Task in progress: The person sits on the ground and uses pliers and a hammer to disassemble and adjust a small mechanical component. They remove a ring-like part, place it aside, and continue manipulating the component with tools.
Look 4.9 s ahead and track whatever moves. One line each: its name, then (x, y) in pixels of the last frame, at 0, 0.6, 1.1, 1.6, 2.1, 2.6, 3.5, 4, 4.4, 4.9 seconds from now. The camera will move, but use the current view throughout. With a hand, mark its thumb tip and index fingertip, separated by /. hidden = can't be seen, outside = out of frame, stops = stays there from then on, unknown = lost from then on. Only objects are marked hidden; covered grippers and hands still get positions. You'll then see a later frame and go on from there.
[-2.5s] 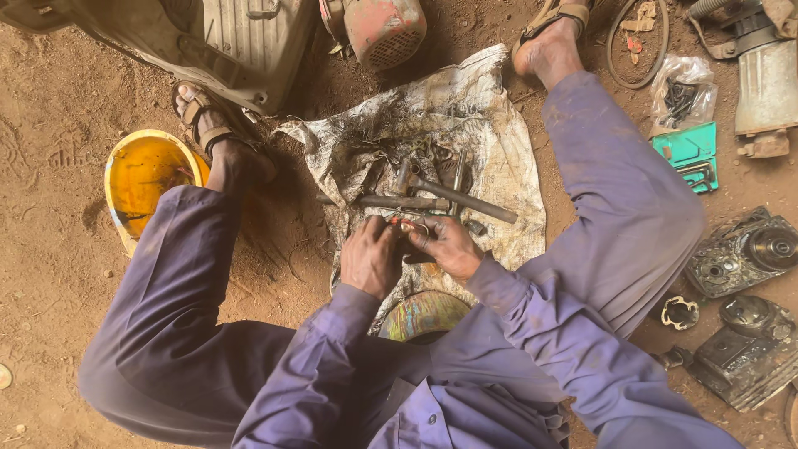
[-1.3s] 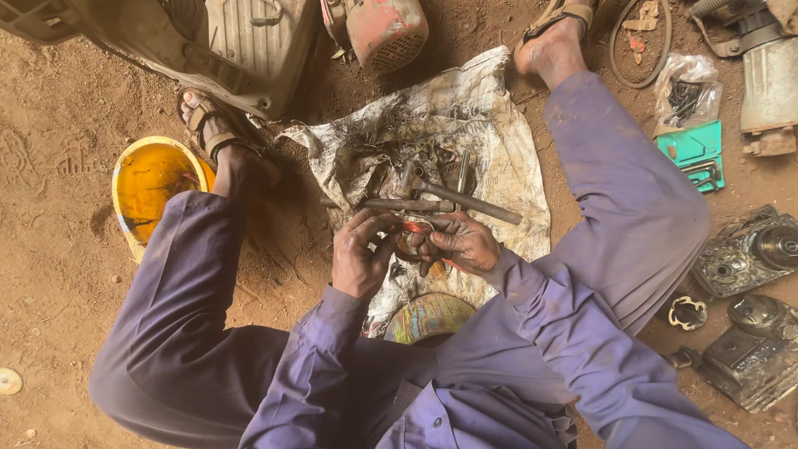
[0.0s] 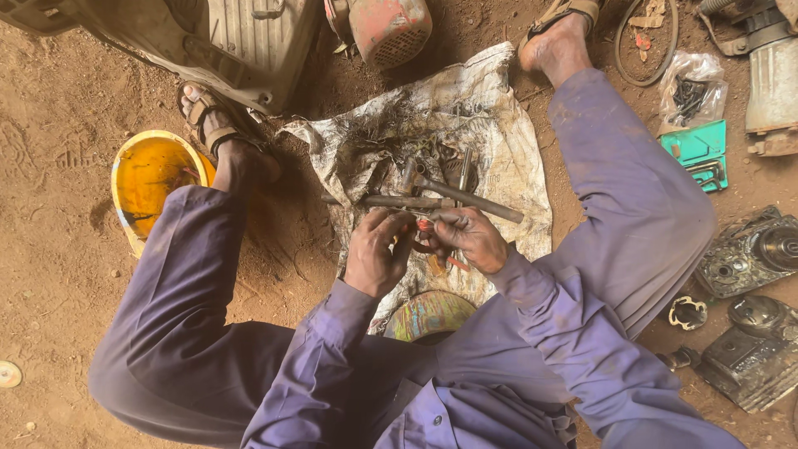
copper wire coil ring: (421, 236) (429, 244) (417, 236) (373, 226) (372, 224) (361, 225) (363, 228) (369, 230) (377, 233) (399, 229)
green-handled screwdriver: hidden hidden hidden hidden (432, 218) (417, 229) (394, 234) (394, 234) (394, 229) (470, 214)
amber insulation paper piece: hidden (437, 236) (416, 235) (389, 224) (371, 218) (362, 220) (363, 222) (368, 223) (375, 225) (397, 224)
left hand: (413, 232)/(414, 219) (410, 230)/(407, 230) (406, 231)/(411, 212) (375, 213)/(377, 212) (376, 230)/(374, 237) (356, 224)/(362, 235) (356, 229)/(370, 246) (367, 234)/(372, 244) (380, 238)/(372, 241) (399, 226)/(391, 237)
right hand: (436, 226)/(425, 233) (442, 211)/(430, 211) (427, 228)/(418, 214) (425, 222)/(428, 222) (450, 227)/(456, 223) (431, 248)/(439, 223) (408, 247)/(405, 234) (408, 247)/(407, 238) (407, 240)/(407, 235) (413, 222)/(412, 214)

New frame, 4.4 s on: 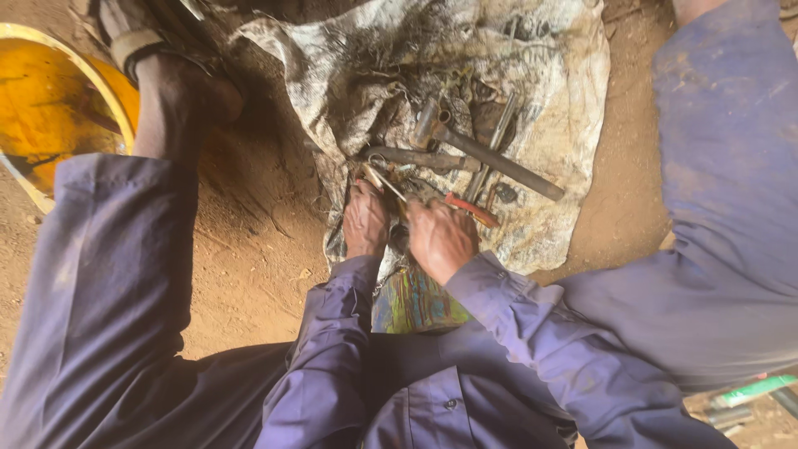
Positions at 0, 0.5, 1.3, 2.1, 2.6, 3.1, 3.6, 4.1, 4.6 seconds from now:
copper wire coil ring: (372, 180) (403, 191) (428, 250) (420, 242) (421, 247) (447, 245) (445, 239) (445, 248) (446, 256)
green-handled screwdriver: (398, 195) (484, 171) stops
amber insulation paper piece: (372, 176) (402, 183) hidden (394, 183) (405, 208) (423, 207) (354, 159) (355, 91) (355, 91)
left hand: (376, 188)/(366, 188) (404, 190)/(392, 197) (424, 244)/(410, 241) (399, 226)/(401, 220) (409, 231)/(399, 212) (428, 273)/(439, 241) (370, 213)/(379, 196) (431, 257)/(436, 231) (412, 249)/(410, 252)
right hand: (414, 211)/(413, 201) (422, 186)/(423, 174) (447, 229)/(428, 220) (439, 235)/(431, 214) (432, 243)/(432, 234) (448, 226)/(450, 202) (462, 227)/(448, 208) (456, 229)/(441, 209) (456, 219)/(443, 212)

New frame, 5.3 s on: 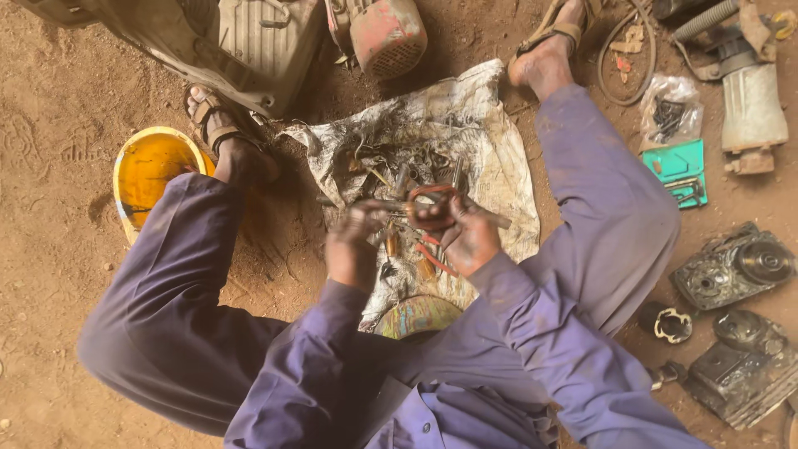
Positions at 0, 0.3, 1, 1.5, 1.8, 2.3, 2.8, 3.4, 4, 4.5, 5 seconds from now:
copper wire coil ring: (431, 208) (400, 247) (371, 219) hidden hidden hidden (382, 226) (391, 233) (398, 244) (391, 239) (396, 237)
red-handled pliers: (430, 256) (430, 256) (407, 231) (406, 225) (407, 224) (410, 222) (425, 236) (429, 261) stops
left hand: (360, 208)/(372, 205) (387, 219)/(383, 208) (385, 221)/(376, 203) (373, 219)/(369, 203) (377, 223)/(376, 213) (381, 226)/(380, 213) (368, 202)/(380, 200) (384, 209)/(394, 215) (388, 231)/(399, 243) (377, 224)/(392, 237) (390, 223)/(397, 234)
right hand: (454, 198)/(439, 202) (395, 254)/(396, 233) (421, 253)/(432, 257) (422, 251)/(424, 230) (423, 251)/(419, 240) (409, 231)/(422, 227) (430, 248)/(441, 248) (410, 220)/(410, 217) (411, 229)/(409, 224) (415, 239)/(408, 233) (412, 234)/(417, 229)

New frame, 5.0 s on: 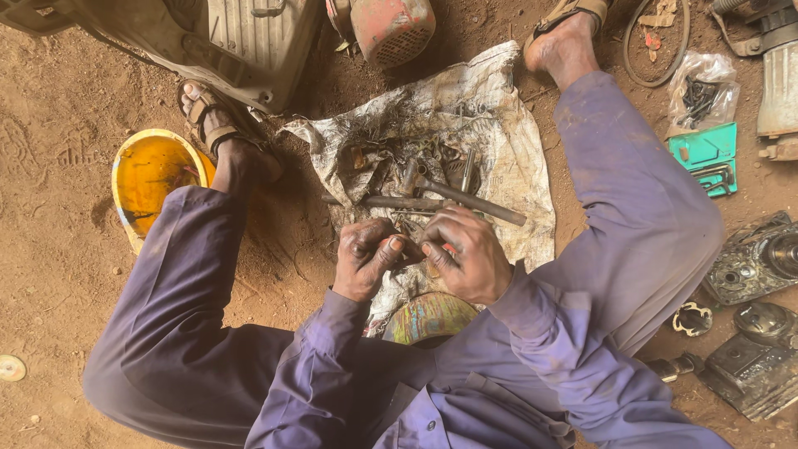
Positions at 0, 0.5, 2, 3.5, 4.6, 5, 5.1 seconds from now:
copper wire coil ring: (408, 252) (410, 261) (412, 238) (389, 238) (384, 231) stops
green-handled screwdriver: (457, 217) (457, 217) (457, 217) (426, 237) (411, 236) stops
left hand: (401, 240)/(408, 247) (408, 261)/(409, 265) (412, 242)/(400, 224) (394, 257)/(373, 233) (397, 242)/(382, 234) stops
right hand: (424, 247)/(430, 242) (416, 259)/(413, 266) (402, 215)/(410, 214) (432, 246)/(436, 233) (435, 253)/(425, 243) (429, 248)/(423, 237) (430, 248)/(423, 237)

